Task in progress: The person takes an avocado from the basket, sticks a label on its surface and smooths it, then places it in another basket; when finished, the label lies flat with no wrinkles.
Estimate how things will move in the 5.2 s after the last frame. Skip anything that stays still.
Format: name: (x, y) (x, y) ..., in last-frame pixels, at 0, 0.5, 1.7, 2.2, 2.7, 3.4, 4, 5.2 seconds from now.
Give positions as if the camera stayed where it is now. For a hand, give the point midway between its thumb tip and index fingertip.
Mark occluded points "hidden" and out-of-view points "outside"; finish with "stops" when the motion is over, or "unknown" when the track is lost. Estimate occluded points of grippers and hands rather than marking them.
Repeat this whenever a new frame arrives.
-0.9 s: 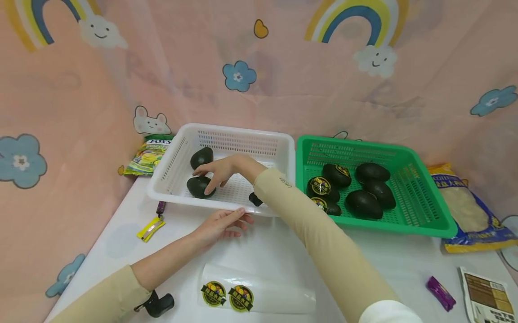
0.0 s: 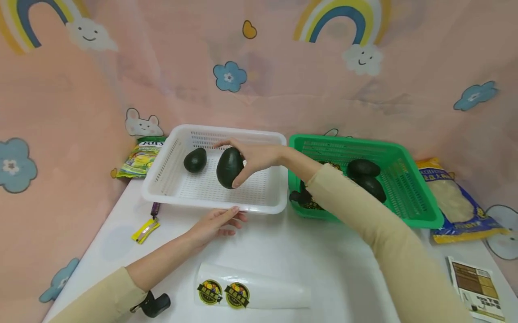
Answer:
dark green avocado: (230, 168) (310, 241) (310, 244) (309, 237) (306, 252) stops
round black and yellow label: (236, 295) (236, 295) (236, 295) (236, 295) (241, 290) (273, 278) (289, 262) (305, 251)
round black and yellow label: (210, 292) (210, 292) (210, 292) (210, 292) (218, 286) (242, 279) (240, 290) (239, 286)
white label backing strip: (253, 290) (253, 290) (253, 290) (253, 290) (257, 287) (279, 280) (282, 289) (280, 290)
left hand: (243, 214) (244, 212) (248, 239) (236, 287) (239, 288) (268, 280) (271, 277) (295, 253)
right hand: (225, 168) (307, 241) (307, 247) (311, 240) (306, 252) (286, 280) (299, 260) (320, 251)

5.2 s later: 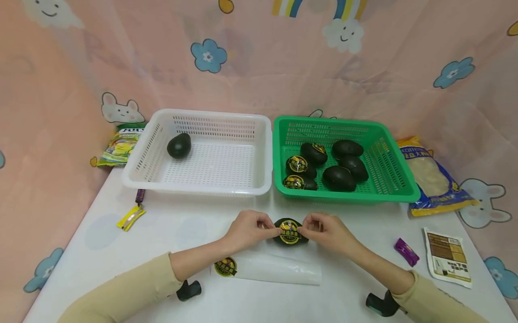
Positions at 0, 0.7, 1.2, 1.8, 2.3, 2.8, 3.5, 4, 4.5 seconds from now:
dark green avocado: (289, 231) (289, 232) (295, 234) (320, 169) (323, 181) stops
dark green avocado: (179, 146) (179, 146) (179, 146) (179, 146) (179, 146) (179, 146) (178, 151) (186, 170) (234, 166)
round black and yellow label: (289, 231) (287, 232) (293, 233) (323, 172) stops
left hand: (279, 234) (291, 235) (298, 235) (334, 172) (252, 206) (230, 196) (220, 198) stops
right hand: (304, 231) (303, 218) (314, 200) (314, 201) (301, 210) (217, 166) (182, 148) (182, 171) (230, 170)

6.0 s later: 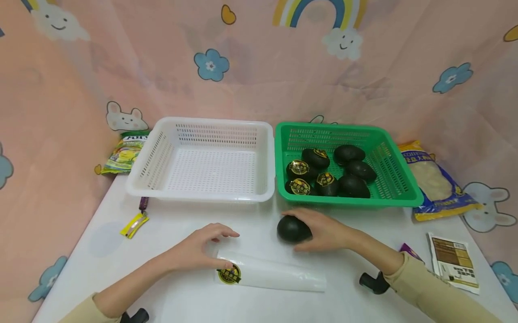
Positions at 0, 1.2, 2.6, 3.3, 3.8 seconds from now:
dark green avocado: (294, 229) (289, 240) (291, 235) stops
round black and yellow label: (229, 274) (244, 264) (287, 230) (287, 235) (287, 237)
white label backing strip: (271, 274) (277, 269) (289, 282) stops
left hand: (235, 252) (240, 271) (281, 234) (291, 234) (297, 240)
right hand: (289, 231) (277, 242) (301, 230) (297, 232) (312, 211)

